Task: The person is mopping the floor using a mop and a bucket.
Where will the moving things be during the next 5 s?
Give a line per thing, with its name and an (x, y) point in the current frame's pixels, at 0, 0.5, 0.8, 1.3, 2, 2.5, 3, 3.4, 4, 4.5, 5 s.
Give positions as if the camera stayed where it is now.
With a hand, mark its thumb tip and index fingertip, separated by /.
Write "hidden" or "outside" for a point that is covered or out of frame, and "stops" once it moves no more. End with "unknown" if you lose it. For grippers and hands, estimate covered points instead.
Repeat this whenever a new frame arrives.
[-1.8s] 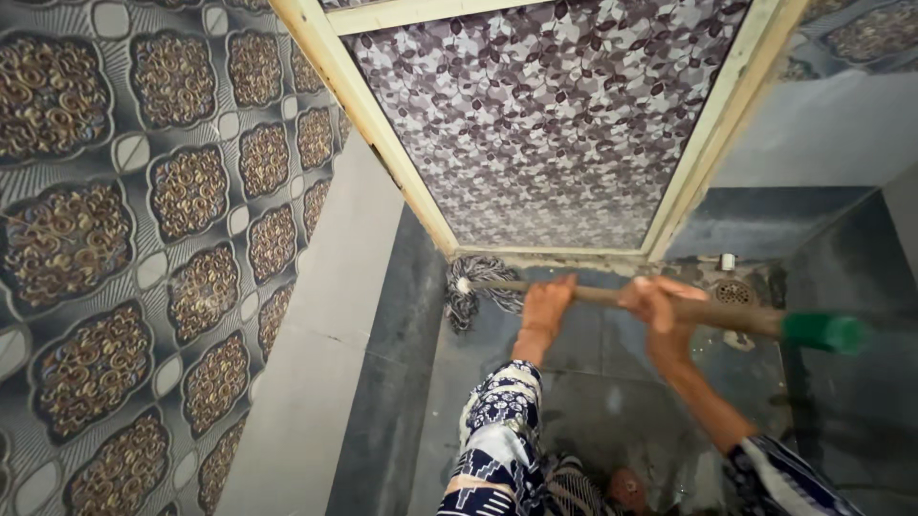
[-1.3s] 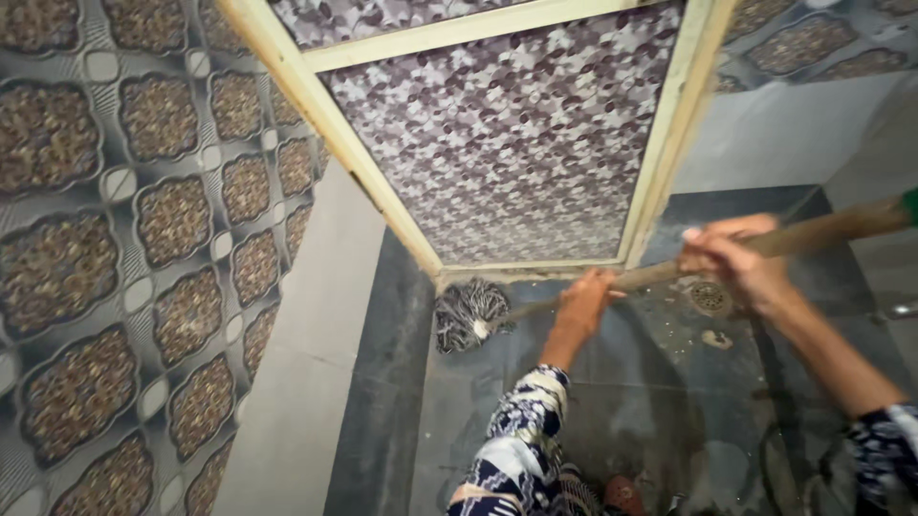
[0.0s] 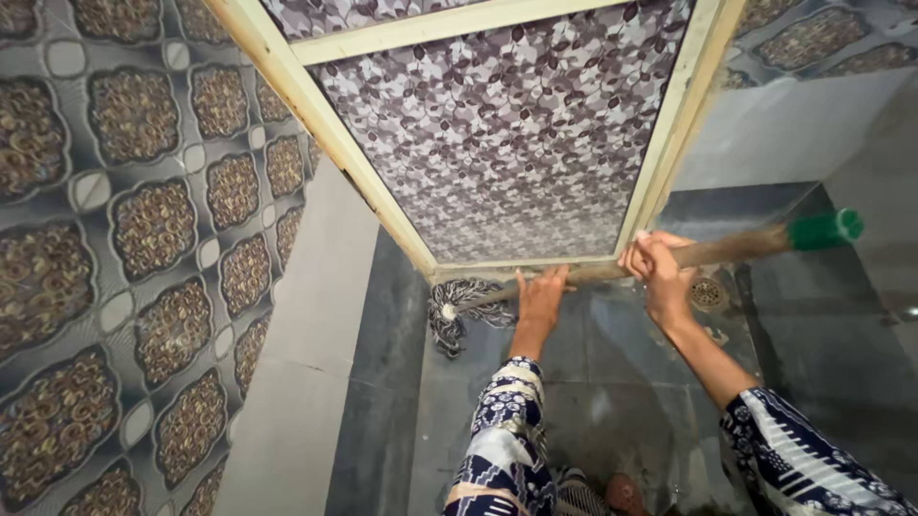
string mop with wooden handle and green cap: (600, 272) (681, 274) (698, 288) (571, 287) (710, 295) (581, 277) (682, 279) (696, 301) (615, 271) (722, 276) (600, 289)
left hand: (561, 290)/(567, 270) (638, 292)/(643, 276) (643, 305)/(649, 283) (527, 298)/(530, 282) (676, 308)/(681, 286) (545, 295)/(539, 280) (630, 299)/(643, 276) (645, 308)/(663, 292) (582, 287)/(574, 262) (669, 295)/(682, 269) (547, 296)/(551, 280)
right hand: (644, 233)/(647, 263) (842, 188)/(850, 253) (842, 229)/(841, 286) (607, 262)/(618, 290) (884, 229)/(887, 289) (625, 243)/(631, 273) (799, 215)/(809, 260) (837, 254)/(834, 302) (659, 238)/(662, 267) (862, 200)/(882, 258) (632, 268)/(637, 297)

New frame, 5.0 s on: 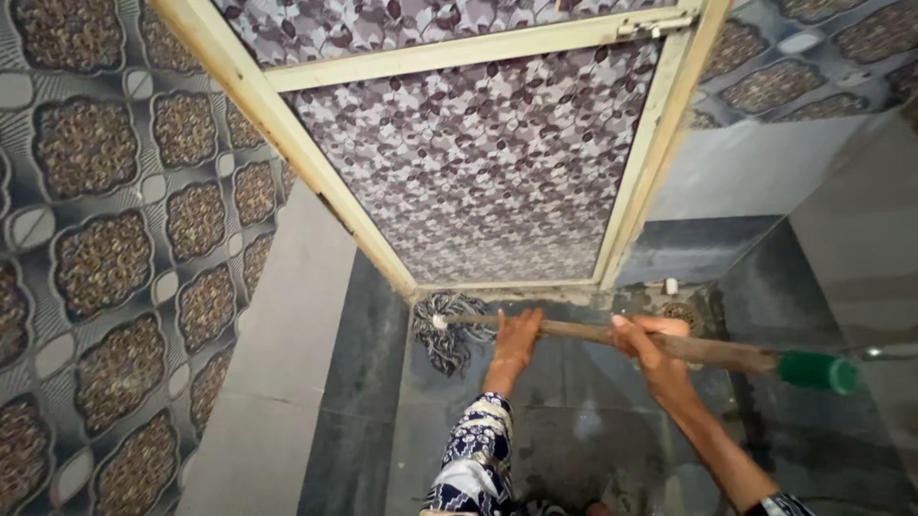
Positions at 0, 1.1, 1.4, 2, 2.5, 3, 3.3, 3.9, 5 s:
string mop with wooden handle and green cap: (588, 333) (626, 346) (591, 329) (688, 334) (595, 328) (635, 330) (643, 313) (603, 325) (596, 311)
left hand: (535, 332)/(540, 317) (556, 350)/(561, 337) (553, 335)/(543, 322) (663, 345)/(658, 322) (548, 326)/(552, 308) (586, 338)/(589, 316) (581, 324)/(596, 299) (551, 334)/(550, 307) (553, 334)/(546, 297)
right hand: (620, 320)/(624, 350) (688, 331)/(690, 358) (633, 305)/(646, 340) (817, 274)/(836, 331) (641, 307)/(648, 335) (678, 300)/(708, 346) (695, 280)/(725, 323) (640, 307)/(651, 337) (633, 304)/(652, 334)

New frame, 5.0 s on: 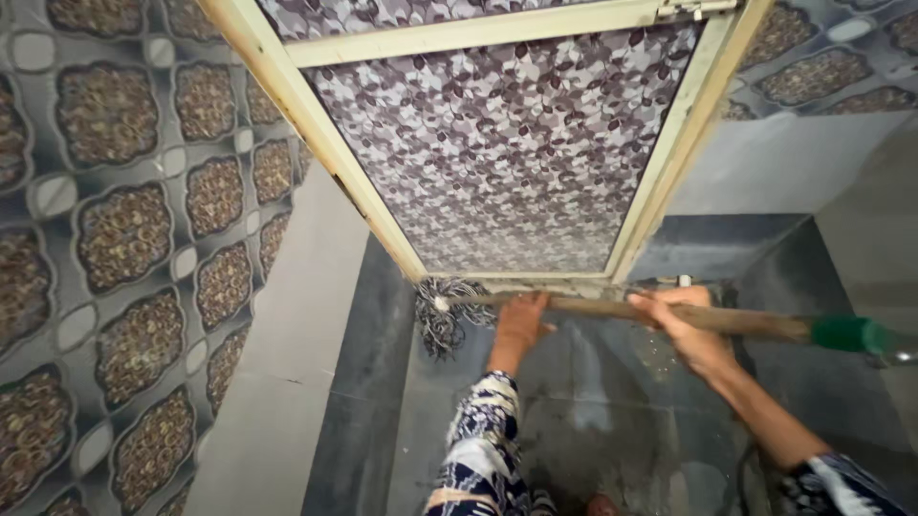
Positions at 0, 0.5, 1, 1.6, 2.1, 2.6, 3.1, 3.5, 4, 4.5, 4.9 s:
string mop with wooden handle and green cap: (597, 307) (646, 324) (558, 289) (649, 307) (543, 323) (660, 305) (595, 329) (559, 318) (561, 307) (526, 278) (496, 348)
left hand: (552, 330)/(544, 292) (603, 346)/(596, 319) (513, 309)/(515, 283) (602, 339)/(589, 330) (510, 331)/(505, 319) (628, 329)/(619, 310) (559, 341)/(549, 333) (527, 330)/(527, 331) (538, 319)/(537, 314) (535, 285)/(533, 283) (490, 358)/(481, 358)
right hand: (637, 299)/(657, 330) (734, 288)/(773, 327) (586, 272)/(619, 296) (711, 265)/(746, 302) (570, 330)/(611, 339) (740, 269)/(779, 296) (637, 304)/(666, 331) (578, 298)/(621, 315) (592, 259)/(620, 296) (552, 213)/(592, 240) (492, 295)/(513, 304)

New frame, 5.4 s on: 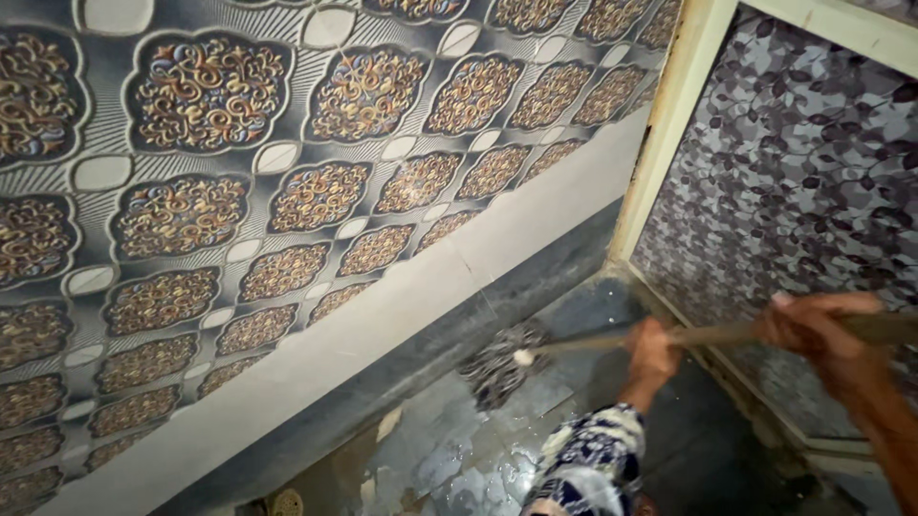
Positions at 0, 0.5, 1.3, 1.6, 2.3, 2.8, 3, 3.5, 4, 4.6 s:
string mop with wooden handle and green cap: (697, 335) (789, 321) (601, 355) (641, 329) (745, 309) (626, 359) (599, 376) (718, 332) (754, 325) (634, 363)
left hand: (676, 340)/(669, 321) (760, 327)/(751, 313) (568, 362)/(560, 354) (606, 338)/(594, 332) (717, 307)/(710, 293) (582, 370)/(573, 363) (556, 386)/(548, 379) (685, 329)/(676, 322) (721, 329)/(704, 317) (587, 376)/(579, 368)
right hand: (782, 298)/(800, 351) (917, 285)/outside (620, 330)/(649, 358) (676, 300)/(708, 335) (786, 288)/(810, 332) (666, 328)/(669, 348) (627, 357)/(656, 383) (825, 288)/(867, 344) (856, 289)/(888, 346) (666, 338)/(696, 367)

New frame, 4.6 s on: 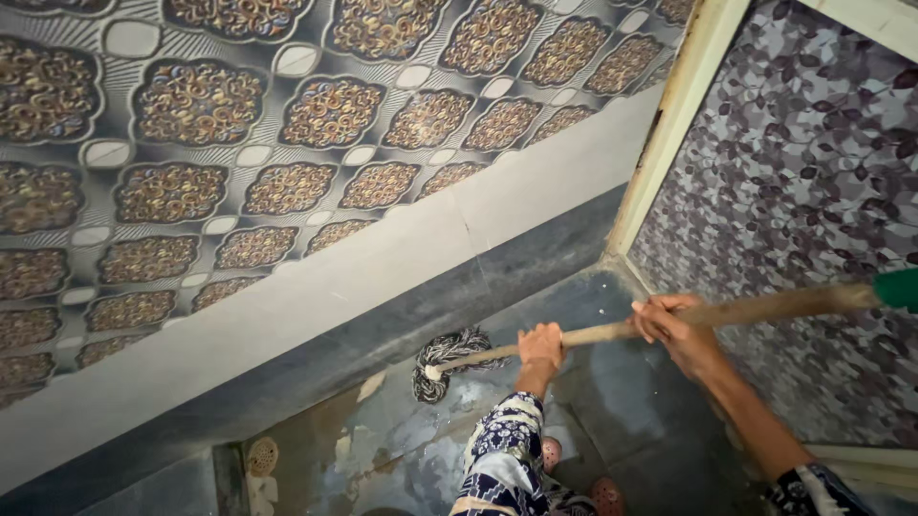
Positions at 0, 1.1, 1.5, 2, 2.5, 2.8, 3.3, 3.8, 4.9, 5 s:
string mop with wooden handle and green cap: (608, 333) (762, 315) (690, 302) (566, 354) (668, 299) (710, 297) (673, 320) (603, 325) (692, 303) (693, 303)
left hand: (564, 347)/(557, 339) (709, 315)/(705, 306) (637, 312)/(635, 304) (521, 359)/(521, 352) (617, 312)/(622, 296) (666, 302)/(663, 297) (616, 333)/(615, 322) (554, 342)/(553, 332) (636, 308)/(649, 292) (642, 308)/(654, 291)
right hand: (639, 304)/(663, 332) (857, 276)/(895, 328) (747, 257)/(782, 295) (597, 321)/(619, 342) (729, 247)/(753, 290) (770, 254)/(800, 306) (729, 280)/(750, 317) (634, 281)/(660, 309) (757, 257)/(781, 311) (768, 259)/(777, 313)

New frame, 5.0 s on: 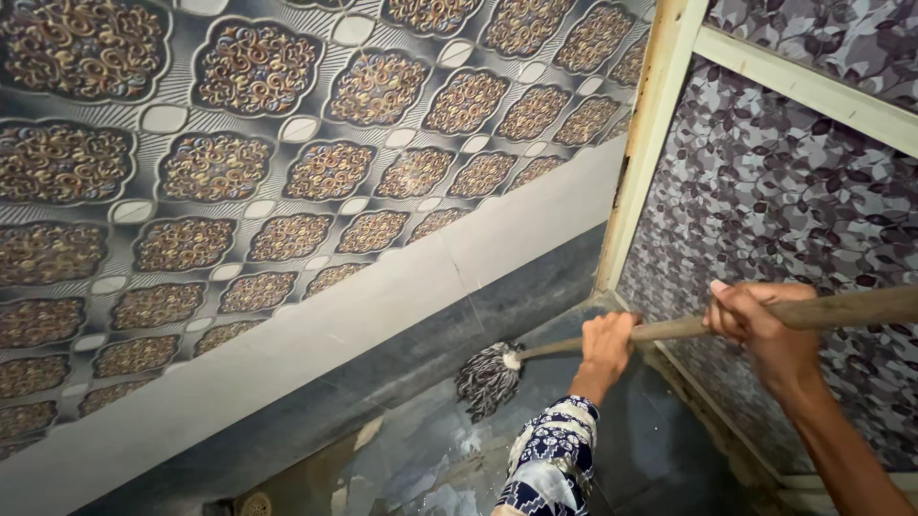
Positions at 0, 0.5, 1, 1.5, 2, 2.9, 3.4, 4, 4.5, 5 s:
string mop with wooden handle and green cap: (671, 328) (695, 307) (549, 375) (585, 351) (687, 310) (550, 381) (623, 327) (703, 326) (559, 371) (641, 333)
left hand: (630, 336)/(639, 319) (664, 317)/(661, 304) (506, 388)/(506, 383) (544, 364)/(546, 355) (663, 323)/(664, 303) (515, 394)/(515, 386) (585, 341)/(587, 333) (656, 343)/(654, 329) (534, 388)/(523, 378) (603, 342)/(608, 336)
right hand: (723, 285)/(735, 332) (746, 251)/(764, 310) (582, 331)/(602, 357) (612, 304)/(636, 335) (704, 270)/(724, 312) (577, 338)/(600, 364) (657, 275)/(686, 313) (746, 268)/(770, 310) (578, 331)/(598, 358) (674, 283)/(701, 322)

